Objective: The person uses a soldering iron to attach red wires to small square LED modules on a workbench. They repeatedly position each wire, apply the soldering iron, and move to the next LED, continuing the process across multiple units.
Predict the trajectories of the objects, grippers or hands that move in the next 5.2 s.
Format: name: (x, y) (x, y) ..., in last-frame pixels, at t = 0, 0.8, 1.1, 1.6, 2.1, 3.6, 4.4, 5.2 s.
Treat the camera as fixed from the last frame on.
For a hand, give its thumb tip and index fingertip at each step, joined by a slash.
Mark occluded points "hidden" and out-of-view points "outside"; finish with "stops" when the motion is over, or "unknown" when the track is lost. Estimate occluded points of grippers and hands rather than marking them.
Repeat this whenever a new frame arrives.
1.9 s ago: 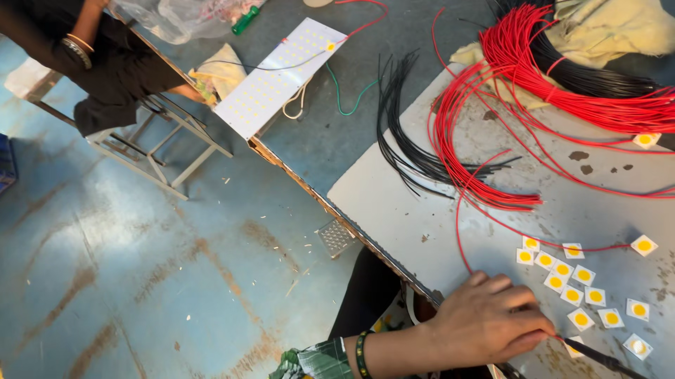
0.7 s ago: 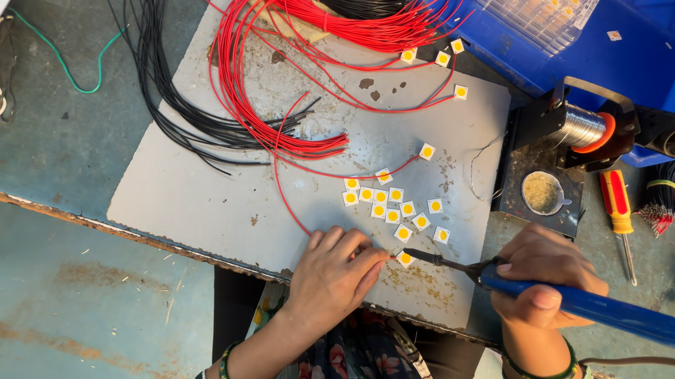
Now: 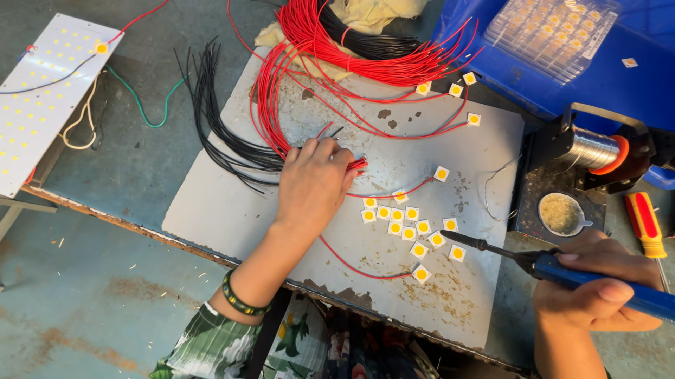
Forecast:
blue soldering iron: (580, 279) (584, 280) (587, 283) (586, 285) (531, 291) (511, 291) (561, 279) (576, 274)
square LED module: (419, 251) (419, 251) (419, 251) (419, 251) (419, 251) (419, 251) (410, 266) (409, 268)
red wire: (353, 165) (324, 215) (325, 214) (322, 218) (318, 218) (312, 216) stops
left hand: (353, 173)/(348, 162) (391, 259)/(389, 250) (397, 251)/(394, 241) (386, 265)/(384, 258) (391, 259)/(388, 253) (390, 255)/(385, 250) (389, 277)/(388, 266) (361, 199)/(360, 190)
right hand: (614, 294)/(598, 262) (637, 296)/(610, 267) (638, 298)/(613, 270) (641, 303)/(613, 272) (521, 289)/(509, 267) (491, 283)/(487, 267) (588, 288)/(573, 263) (618, 289)/(595, 258)

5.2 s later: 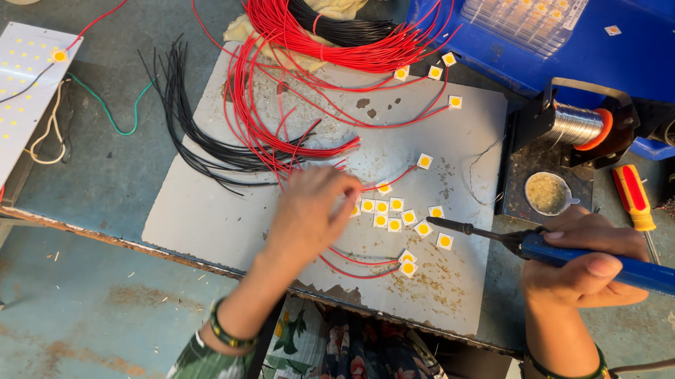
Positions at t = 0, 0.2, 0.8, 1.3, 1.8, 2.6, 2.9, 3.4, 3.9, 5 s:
blue soldering iron: (564, 257) (562, 256) (563, 255) (562, 257) (562, 258) (555, 262) (504, 278) (497, 272) (499, 269) (489, 267)
square LED module: (394, 225) (394, 225) (394, 225) (393, 229) (391, 232) (392, 243) stops
red wire: (290, 168) (304, 189) (312, 191) (319, 197) (298, 201) (296, 204) (290, 210) stops
left hand: (351, 196)/(349, 188) (371, 226)/(368, 219) (376, 230)/(382, 223) (378, 241)/(390, 234) (369, 234)/(369, 226) (372, 248)/(369, 241) (366, 247)/(363, 241) (365, 245)/(363, 240) (363, 244)/(359, 238) (363, 241)/(358, 235)
right hand: (604, 270)/(583, 239) (602, 269)/(581, 238) (602, 269)/(582, 238) (599, 267)/(577, 238) (596, 268)/(574, 238) (583, 274)/(561, 247) (486, 280)/(482, 255) (478, 276)/(475, 249) (487, 272)/(482, 246) (475, 269)/(471, 246)

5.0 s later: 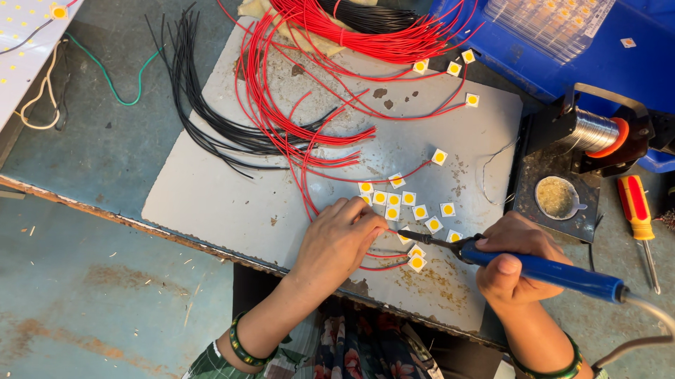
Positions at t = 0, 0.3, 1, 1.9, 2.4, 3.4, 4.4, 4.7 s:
blue soldering iron: (517, 262) (510, 258) (500, 253) (598, 240) (623, 246) (619, 234) (602, 237) (594, 240)
square LED module: (405, 236) (405, 236) (405, 236) (413, 253) (418, 255) stops
square LED module: (420, 212) (420, 212) (420, 212) (420, 212) (421, 212) (400, 241) stops
red wire: (308, 194) (305, 191) (291, 189) (321, 211) (355, 247) stops
left hand: (383, 232)/(378, 226) (382, 229)/(379, 224) (375, 230)/(374, 223) (391, 268)/(391, 254) (413, 235)/(414, 213) (356, 197)/(358, 182) (353, 147)/(351, 140) (356, 151)/(352, 139)
right hand: (507, 263)/(496, 242) (492, 246)/(491, 237) (475, 237)/(484, 231) (666, 247)/(617, 237) outside/(636, 244) outside/(625, 236) (650, 237)/(605, 230) (632, 243)/(597, 232)

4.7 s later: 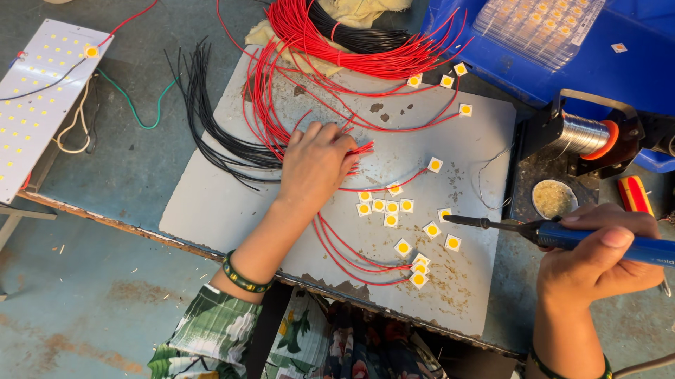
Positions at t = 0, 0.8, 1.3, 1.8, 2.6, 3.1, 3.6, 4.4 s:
blue soldering iron: (580, 238) (532, 266) (493, 258) (485, 259) (479, 262) (469, 275) (468, 279) (502, 269)
red wire: (351, 152) (309, 206) stops
left hand: (355, 161)/(350, 151) (369, 257)/(370, 246) (368, 251)/(369, 241) (368, 252)/(367, 244) (369, 252)/(370, 243) (368, 256)/(375, 241) stops
right hand: (613, 238)/(585, 231) (534, 269)/(525, 246) (480, 255)/(477, 239) (470, 259)/(467, 240) (461, 258)/(464, 243) (441, 261)/(450, 249) (441, 269)/(451, 254) (495, 273)/(496, 247)

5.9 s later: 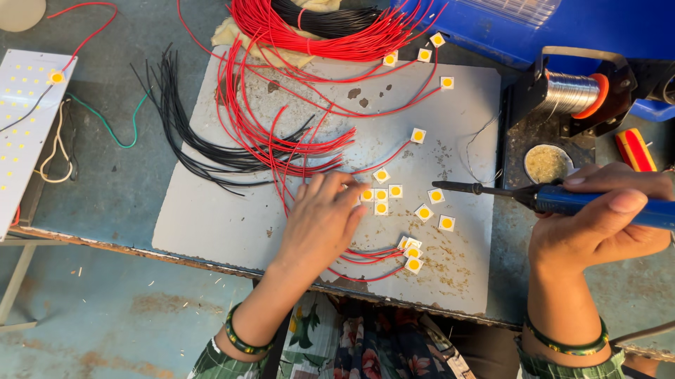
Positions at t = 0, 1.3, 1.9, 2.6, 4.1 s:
blue soldering iron: (575, 203) (575, 199) (569, 200) (572, 198) (477, 247)
square LED module: (381, 208) (375, 218) (385, 237) stops
square LED module: (381, 195) (383, 210) stops
red wire: hidden hidden hidden (335, 159) (304, 196)
left hand: (363, 213)/(365, 189) (373, 218)/(380, 203) (363, 236)/(380, 226) (335, 169)/(328, 163) (368, 243)/(364, 235)
right hand: (625, 198)/(594, 189) (621, 198)/(590, 191) (617, 199)/(590, 188) (620, 194)/(591, 184) (457, 253)/(456, 228)

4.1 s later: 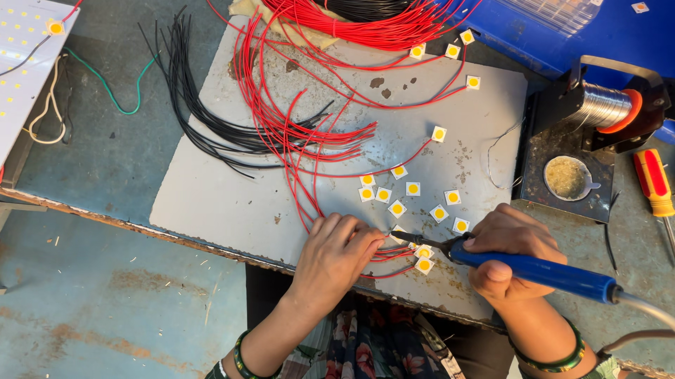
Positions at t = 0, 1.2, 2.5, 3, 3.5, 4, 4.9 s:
blue soldering iron: (508, 263) (487, 266) (565, 233) (573, 234) (578, 236) (540, 224) (484, 203)
red wire: (314, 189) (313, 190) (358, 242) stops
red wire: hidden hidden hidden (359, 147) (366, 140) (317, 171) (310, 164)
left hand: (380, 245)/(376, 236) (381, 242)/(377, 231) (375, 231)/(380, 213) (349, 157)/(344, 145) (360, 159)/(357, 152) (378, 216)/(376, 205) (374, 207)/(370, 197)
right hand: (490, 268)/(483, 239) (452, 257)/(459, 243) (602, 243)/(580, 214) (596, 237)/(579, 214) (595, 241)/(578, 212) (538, 223)/(522, 208) (466, 196)/(465, 188)

